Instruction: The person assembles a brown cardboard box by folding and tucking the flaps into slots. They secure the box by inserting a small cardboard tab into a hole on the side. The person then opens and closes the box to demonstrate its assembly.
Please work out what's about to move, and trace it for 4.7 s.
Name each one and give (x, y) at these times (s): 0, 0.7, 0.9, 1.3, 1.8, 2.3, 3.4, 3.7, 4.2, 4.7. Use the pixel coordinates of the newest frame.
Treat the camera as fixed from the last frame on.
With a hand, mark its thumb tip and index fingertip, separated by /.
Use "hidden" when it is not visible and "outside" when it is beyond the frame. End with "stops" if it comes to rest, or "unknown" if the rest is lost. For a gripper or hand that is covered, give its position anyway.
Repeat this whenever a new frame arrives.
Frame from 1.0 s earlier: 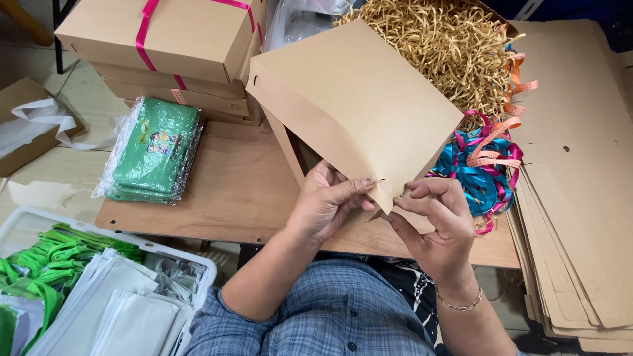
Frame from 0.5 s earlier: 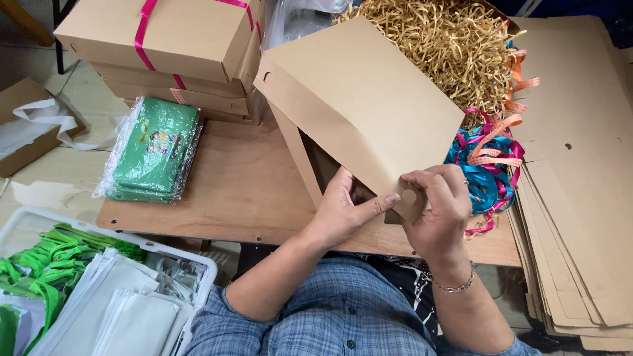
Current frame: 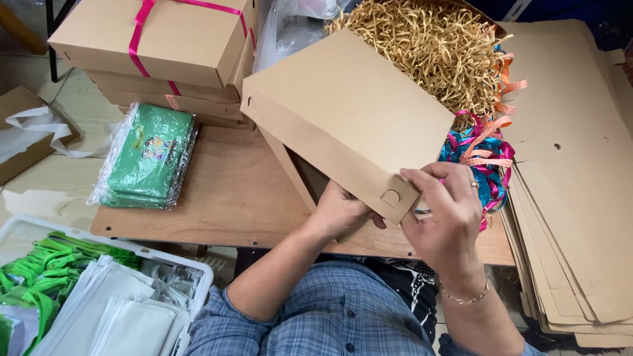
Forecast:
left hand: (393, 201)/(394, 195) (382, 188)/(385, 176) (384, 180)/(387, 167) (389, 176)/(387, 160) (391, 179)/(386, 162) (382, 184)/(379, 167) (383, 202)/(383, 182) (378, 196)/(377, 177) (383, 198)/(380, 179) (369, 186)/(362, 170)
right hand: (405, 185)/(405, 172) (384, 188)/(388, 185) (394, 175)/(393, 177) (395, 169)/(398, 175) (387, 174)/(395, 174) (393, 183)/(392, 185) (395, 196)/(392, 201) (394, 194)/(385, 196) (394, 186)/(392, 191) (380, 206)/(374, 215)

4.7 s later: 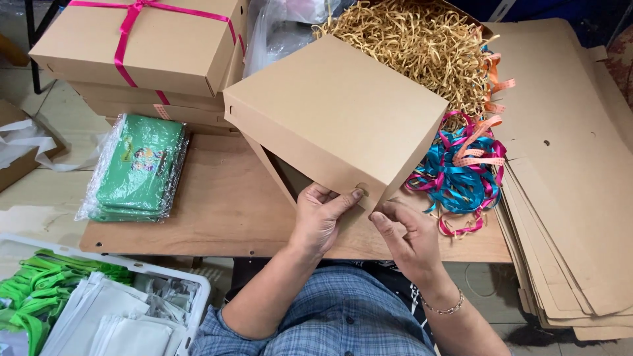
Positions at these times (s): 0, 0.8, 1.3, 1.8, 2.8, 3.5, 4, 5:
brown cardboard box with hinged lid: (332, 134) (337, 135) (341, 137) (339, 137) (342, 152) (284, 123) (280, 122) (316, 143)
left hand: (364, 193)/(357, 178) (369, 193)/(362, 178) (370, 201)/(364, 182) (362, 210)/(356, 188) (305, 223)/(253, 193) (191, 116)/(181, 108) (181, 127)/(163, 124) (224, 99)/(226, 111)
right hand: (377, 213)/(371, 222) (378, 201)/(380, 191) (381, 201)/(378, 195) (381, 204)/(376, 203) (388, 195)/(382, 200) (391, 141)/(398, 131) (406, 163)/(398, 160) (411, 220)/(411, 221)

